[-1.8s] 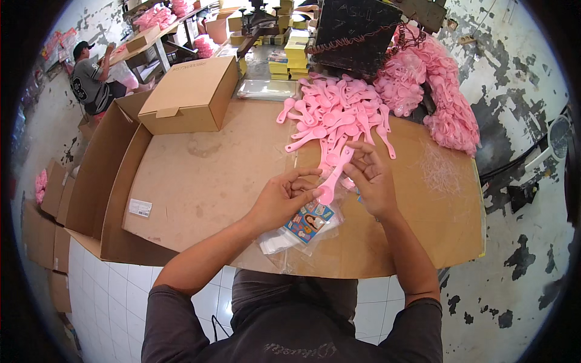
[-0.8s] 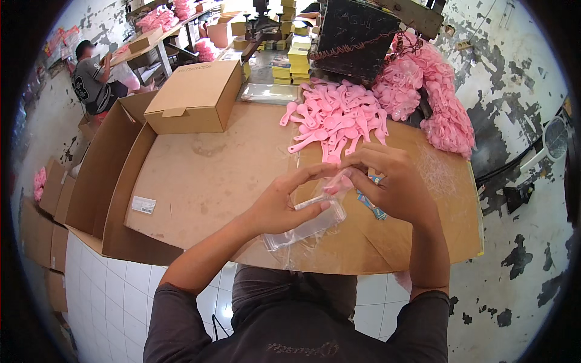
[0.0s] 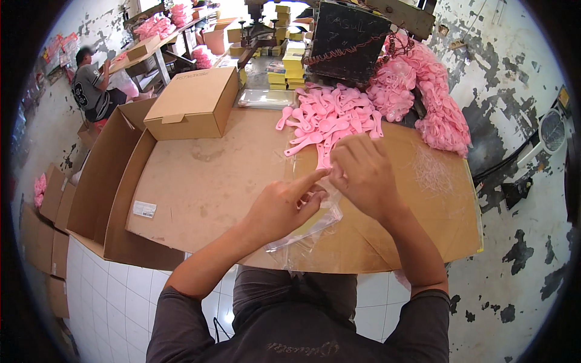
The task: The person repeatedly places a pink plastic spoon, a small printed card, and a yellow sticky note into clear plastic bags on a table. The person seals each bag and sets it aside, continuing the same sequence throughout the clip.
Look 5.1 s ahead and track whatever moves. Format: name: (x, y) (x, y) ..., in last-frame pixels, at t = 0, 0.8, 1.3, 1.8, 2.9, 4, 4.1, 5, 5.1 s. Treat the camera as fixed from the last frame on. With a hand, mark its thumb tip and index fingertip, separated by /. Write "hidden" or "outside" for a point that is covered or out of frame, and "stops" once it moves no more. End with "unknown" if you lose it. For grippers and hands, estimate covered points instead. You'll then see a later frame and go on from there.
pink plastic spoon: (310, 190) (299, 184) (301, 179) (308, 185) (312, 194) (176, 135) (173, 133) hidden hidden
blue printed card with yellow back: (311, 221) (301, 201) (304, 199) (314, 201) (317, 213) (193, 147) (160, 132) hidden hidden
clear plastic bag: (315, 212) (301, 196) (305, 194) (314, 197) (317, 209) (190, 147) (159, 133) hidden hidden
blue printed card with yellow back: hidden (366, 184) (366, 184) (366, 184) (366, 184) (366, 184) (367, 184) (359, 174) (357, 174)
left hand: (318, 200)/(323, 176) (298, 169)/(303, 158) (296, 166)/(303, 157) (302, 172)/(309, 162) (304, 186)/(310, 184) (178, 160)/(191, 149) (148, 159)/(162, 144) (319, 195)/(317, 188) (320, 196)/(318, 185)
right hand: (337, 169)/(340, 158) (432, 165)/(431, 148) (430, 145)/(429, 137) (326, 187)/(321, 178) (330, 190)/(325, 189) (362, 174)/(363, 162) (366, 174)/(367, 162) (366, 173)/(363, 165) (363, 174)/(360, 165)

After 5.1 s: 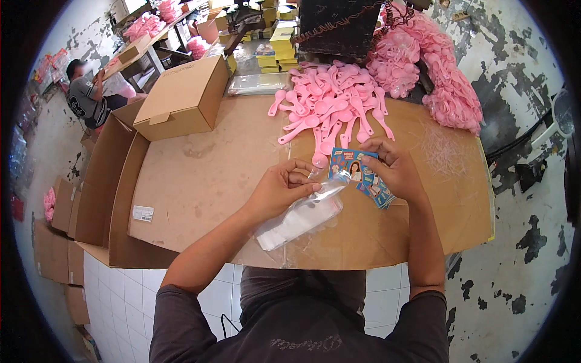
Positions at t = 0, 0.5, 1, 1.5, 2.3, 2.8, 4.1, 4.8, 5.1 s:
pink plastic spoon: (346, 139) (346, 139) (346, 139) (342, 156) (338, 166) (340, 169) (343, 169) (321, 175) (318, 179)
blue printed card with yellow back: (351, 166) (347, 168) (325, 174) (310, 204) (311, 211) (311, 214) (306, 218) (296, 220) (295, 224)
clear plastic bag: (309, 201) (303, 214) (310, 202) (312, 207) (313, 211) (314, 213) (308, 208) stops
left hand: (318, 187)/(316, 174) (321, 193)/(320, 175) (320, 187)/(321, 167) (316, 183)/(319, 171) (321, 190)/(324, 178) (324, 190)/(328, 180) (318, 186)/(321, 171) (315, 177)/(319, 171) (313, 175)/(322, 171)
right hand: (365, 159)/(362, 149) (364, 162)/(360, 150) (342, 168)/(337, 163) (345, 151)/(347, 139) (342, 159)/(350, 131) (349, 155)/(355, 135) (350, 151)/(353, 132) (343, 161)/(342, 144) (339, 169)/(336, 150)

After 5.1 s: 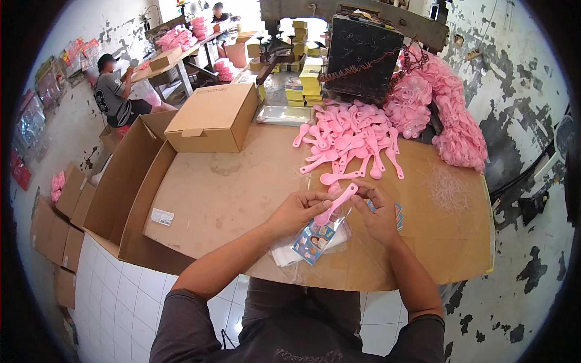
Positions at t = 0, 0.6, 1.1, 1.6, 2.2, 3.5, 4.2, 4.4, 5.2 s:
pink plastic spoon: (335, 205) (329, 232) (343, 212) (326, 220) (307, 228) (331, 200) (332, 205) (331, 202) (333, 199)
blue printed card with yellow back: (313, 240) (308, 244) (315, 255) (322, 267) (309, 254) (332, 221) stops
clear plastic bag: (319, 232) (319, 236) (340, 223) (324, 261) (310, 247) (333, 215) (337, 220) (338, 219) (337, 215)
left hand: (329, 203)/(337, 200) (330, 208)/(342, 196) (343, 213)/(349, 185) (334, 232)/(339, 214) (310, 216)/(315, 198) (326, 194)/(331, 190) (324, 199)/(329, 196) (326, 200)/(332, 194) (323, 204)/(329, 192)
right hand: (353, 199)/(351, 182) (349, 216)/(347, 209) (364, 198)/(367, 192) (346, 223)/(348, 213) (453, 196)/(450, 191) (352, 200)/(348, 194) (350, 206)/(347, 202) (352, 204)/(349, 197) (350, 210)/(345, 189)

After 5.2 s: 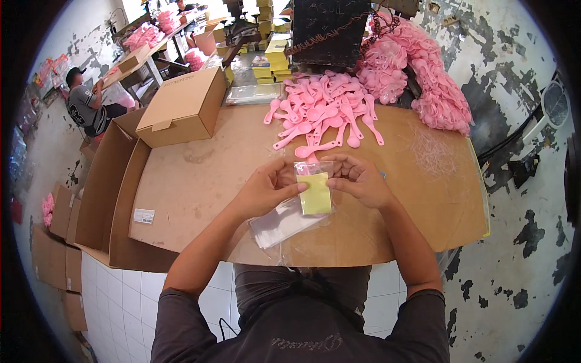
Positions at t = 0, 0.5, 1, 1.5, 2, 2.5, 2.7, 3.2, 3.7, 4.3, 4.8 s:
pink plastic spoon: (310, 172) (309, 185) (294, 177) hidden hidden hidden hidden hidden hidden hidden hidden
blue printed card with yellow back: (314, 194) (330, 196) (318, 195) (117, 181) hidden hidden hidden hidden hidden hidden hidden
clear plastic bag: (314, 188) (325, 192) (312, 191) (116, 180) hidden hidden hidden hidden hidden hidden hidden
blue printed card with yellow back: hidden hidden hidden (365, 174) (366, 167) (336, 184) (339, 178) (326, 191) (337, 164) (308, 181) (296, 195)
clear plastic bag: hidden hidden hidden (294, 215) (296, 210) (293, 208) (295, 205) (293, 206) (297, 203) (301, 204) (298, 199)
left hand: (300, 178)/(305, 165) (287, 194)/(285, 176) (290, 185)/(291, 165) (209, 174)/(213, 160) (302, 190)/(299, 186) (293, 177)/(295, 173) (296, 179)/(299, 177) (290, 168)/(296, 170) (302, 180)/(306, 180) (305, 182)/(307, 177) (304, 179)/(306, 174)
right hand: (330, 181)/(322, 160) (332, 186)/(329, 168) (336, 177)/(330, 152) (373, 179)/(375, 166) (373, 163)/(373, 152) (342, 183)/(338, 174) (347, 175)/(342, 166) (334, 188)/(328, 179) (347, 165)/(344, 152) (332, 179)/(328, 166) (326, 154)/(324, 143)

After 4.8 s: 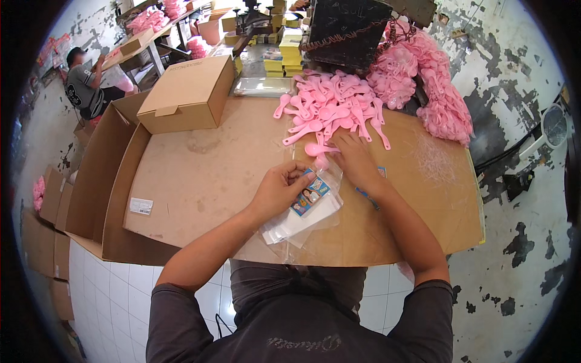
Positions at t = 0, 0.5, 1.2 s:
pink plastic spoon: (324, 149) (349, 157) (315, 201)
blue printed card with yellow back: (309, 193) (307, 189) (317, 211)
clear plastic bag: (307, 197) (304, 196) (311, 208)
left hand: (313, 177)/(315, 172) (313, 175)/(313, 168) (321, 185)/(328, 178)
right hand: (335, 154)/(333, 143) (361, 161)/(354, 152) (345, 175)/(328, 148)

